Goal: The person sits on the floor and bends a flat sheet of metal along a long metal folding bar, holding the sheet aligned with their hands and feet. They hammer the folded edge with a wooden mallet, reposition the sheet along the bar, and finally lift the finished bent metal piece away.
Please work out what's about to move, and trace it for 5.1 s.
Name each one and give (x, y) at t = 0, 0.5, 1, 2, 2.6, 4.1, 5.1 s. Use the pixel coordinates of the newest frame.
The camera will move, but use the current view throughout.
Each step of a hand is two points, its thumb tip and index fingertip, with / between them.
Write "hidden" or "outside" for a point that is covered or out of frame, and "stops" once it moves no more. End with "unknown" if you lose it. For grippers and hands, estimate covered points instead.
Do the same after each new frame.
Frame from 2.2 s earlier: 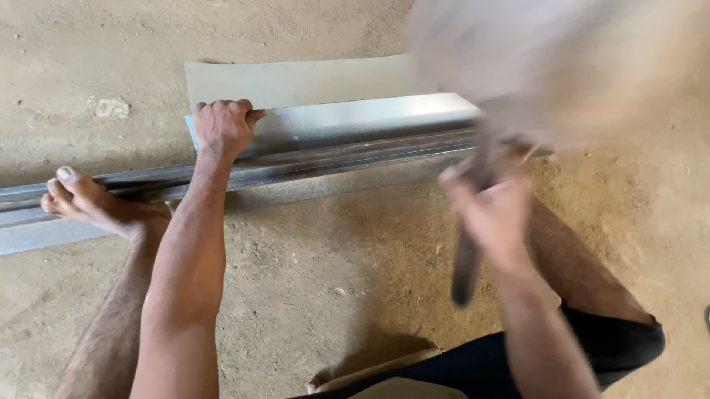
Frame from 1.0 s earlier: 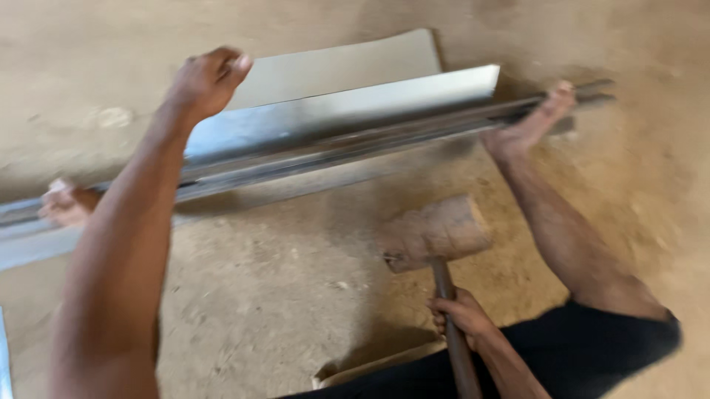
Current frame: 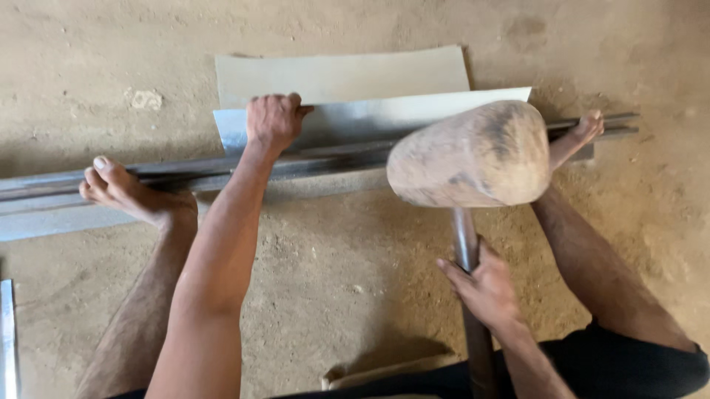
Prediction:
wooden mallet: (468, 166) (438, 256) (432, 245) stops
shiny folded metal sheet: (372, 120) (374, 122) (363, 144) outside (443, 130) (374, 174) (375, 174)
long dark metal bar: (366, 153) (366, 153) (369, 168) (391, 148) hidden hidden hidden
left hand: (314, 106)/(296, 111) (347, 108)/(327, 90) (376, 125)/(360, 118) outside (430, 89)/(415, 112) (364, 165)/(360, 154) (362, 166)/(359, 156)
right hand: (441, 263)/(457, 249) (452, 326)/(462, 312) (514, 152)/(508, 138) (474, 31)/(474, 27) (528, 90)/(527, 90) unknown

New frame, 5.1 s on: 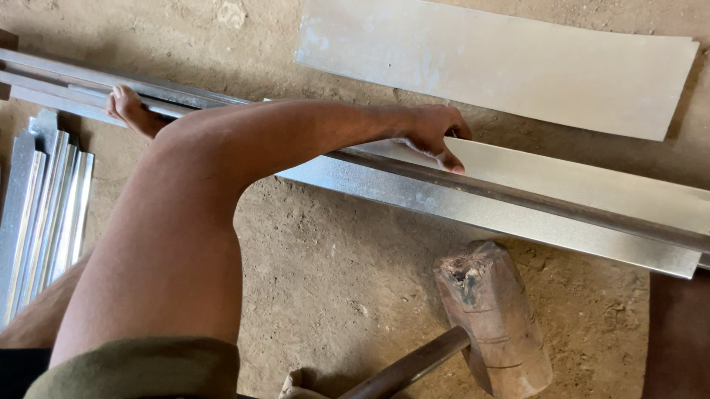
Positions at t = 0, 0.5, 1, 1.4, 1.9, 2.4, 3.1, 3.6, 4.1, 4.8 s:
shiny folded metal sheet: (472, 188) (474, 189) (451, 185) (464, 194) (468, 193) (463, 192) (444, 181) (431, 172) (445, 167) (475, 179)
long dark metal bar: hidden hidden hidden (510, 199) (504, 199) (509, 199) (475, 182) (466, 178) (473, 158) (479, 152)
left hand: (457, 173)/(462, 155) (456, 174)/(461, 155) (506, 182)/(517, 156) (531, 195)/(543, 166) (538, 199)/(550, 171) (536, 197)/(545, 170) (592, 283)/(638, 257) (581, 248)/(634, 220) (371, 180)/(382, 146) (349, 178)/(374, 144)

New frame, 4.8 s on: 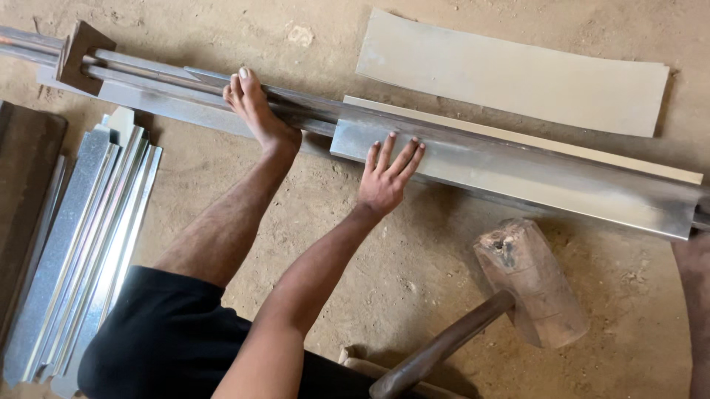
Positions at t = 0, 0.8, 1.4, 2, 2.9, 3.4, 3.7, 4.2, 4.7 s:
wooden mallet: (524, 288) (525, 291) (500, 302) (489, 302) (475, 302) (514, 323) (521, 304) stops
shiny folded metal sheet: (505, 166) (491, 169) (495, 166) (492, 165) (489, 167) (481, 170) (472, 166) (478, 173) (470, 169)
long dark metal bar: (505, 147) (512, 155) (512, 155) (512, 155) (512, 155) (512, 155) (512, 155) (513, 163) (496, 164)
left hand: (395, 171)/(423, 140) (413, 144)/(407, 104) (419, 148)/(407, 110) (426, 145)/(416, 107) (415, 152)/(403, 116) (437, 166)/(421, 131) (540, 227)/(570, 214) (564, 218)/(589, 201) (560, 220)/(588, 202)
right hand: (638, 215)/(680, 192) (488, 307)/(483, 311) (479, 363)/(491, 353) outside (453, 373)/(472, 353) (488, 398)/(518, 371) (642, 333)/(657, 316) outside outside

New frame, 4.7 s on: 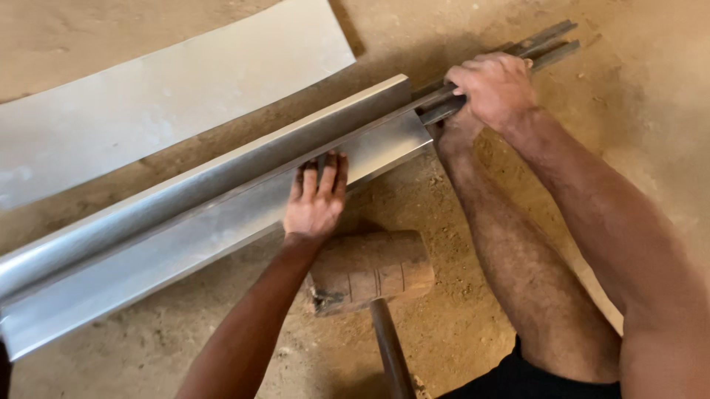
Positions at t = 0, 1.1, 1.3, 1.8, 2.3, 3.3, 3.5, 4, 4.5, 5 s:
wooden mallet: (372, 277) (372, 277) (372, 277) (372, 277) (372, 277) (479, 117) (414, 178) outside outside (337, 148)
shiny folded metal sheet: (216, 213) (235, 196) (244, 185) (245, 189) (230, 192) (227, 195) (231, 193) (224, 200) (229, 196) (225, 201)
long dark metal bar: (222, 199) (185, 209) (185, 209) (211, 193) (173, 226) stops
left hand: (335, 185)/(339, 155) (132, 257)/(128, 230) (148, 247)/(140, 228) (141, 252)/(138, 233) (167, 268)/(132, 242) (125, 231)/(70, 213) (131, 231)/(77, 212) (126, 234)/(71, 214) (124, 232)/(72, 209) (112, 241)/(66, 221)
right hand: (457, 84)/(457, 86) (317, 165)/(307, 111) (137, 257)/(116, 205) (89, 244)/(109, 222) (180, 302)/(164, 265) (379, 273)/(387, 273) (374, 312)/(384, 296) (429, 87)/(499, 39) (595, 331)/(609, 314) (338, 282)/(350, 265)

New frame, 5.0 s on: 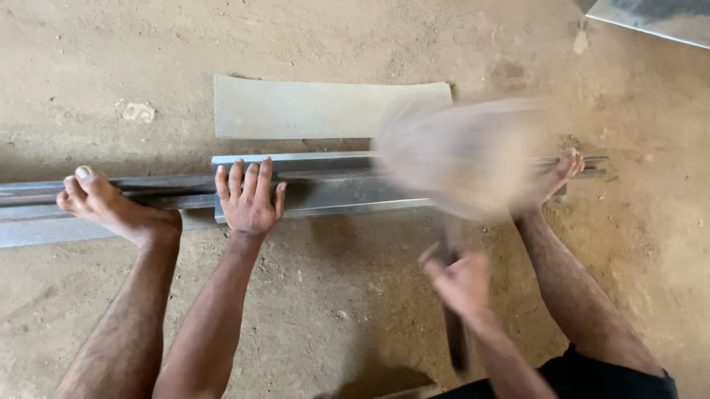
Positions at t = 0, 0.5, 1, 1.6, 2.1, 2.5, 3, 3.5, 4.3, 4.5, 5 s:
wooden mallet: (460, 168) (668, 132) (575, 187) (501, 181) (456, 171) (484, 179) (378, 305) (400, 296) stops
shiny folded metal sheet: (361, 183) (360, 185) (354, 184) (351, 186) (347, 188) (342, 188) (356, 188) (367, 195) stops
long dark metal bar: (357, 173) (357, 173) (357, 173) (357, 173) (357, 173) (357, 173) (357, 173) (357, 173) (370, 180) stops
left hand: (282, 181)/(264, 157) (281, 179)/(265, 158) (280, 180)/(265, 159) (280, 183)/(262, 162) (277, 183)/(260, 163) (277, 183)/(262, 163) (320, 219)/(312, 203) (223, 220)/(229, 219) stops
right hand: (439, 249)/(448, 242) (537, 253)/(546, 251) (482, 282)/(487, 278) (449, 273)/(455, 269) (443, 256)/(453, 248) (441, 269)/(457, 255) (419, 384)/(415, 353) (488, 202)/(498, 177) (480, 205)/(488, 184) stops

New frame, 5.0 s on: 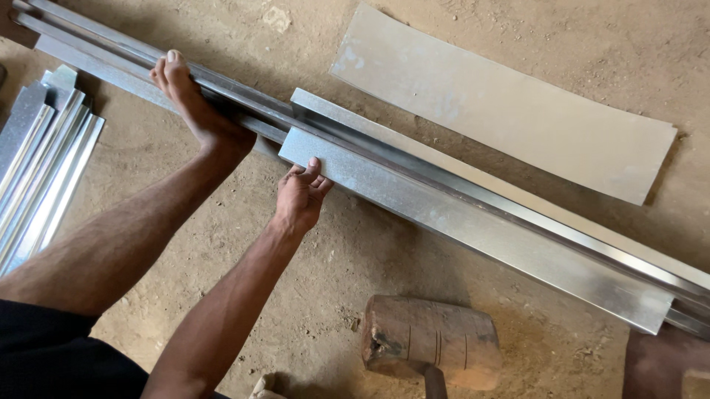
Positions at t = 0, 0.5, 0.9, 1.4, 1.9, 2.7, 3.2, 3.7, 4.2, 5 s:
wooden mallet: (429, 346) (429, 346) (429, 346) (429, 346) (429, 346) (429, 346) (429, 346) (436, 356) (448, 357) (474, 357)
shiny folded metal sheet: (475, 213) (457, 209) (441, 203) (443, 204) (438, 200) (483, 200) (485, 200) (465, 198) (469, 195) (471, 200)
long dark metal bar: (475, 206) (489, 208) (523, 228) (502, 224) (486, 215) (489, 180) (494, 181) (471, 193) stops
left hand: (313, 160)/(314, 158) (417, 233)/(415, 232) (431, 229)/(429, 232) (432, 229)/(427, 228) (432, 228)/(426, 223) (386, 212)/(386, 197) (364, 186)/(362, 154) (374, 155)/(366, 118) (385, 152)/(379, 114) (390, 160)/(383, 118)
right hand: (624, 308)/(654, 297) (701, 326)/outside outside outside outside (702, 299)/outside (645, 302)/(685, 297) outside outside outside

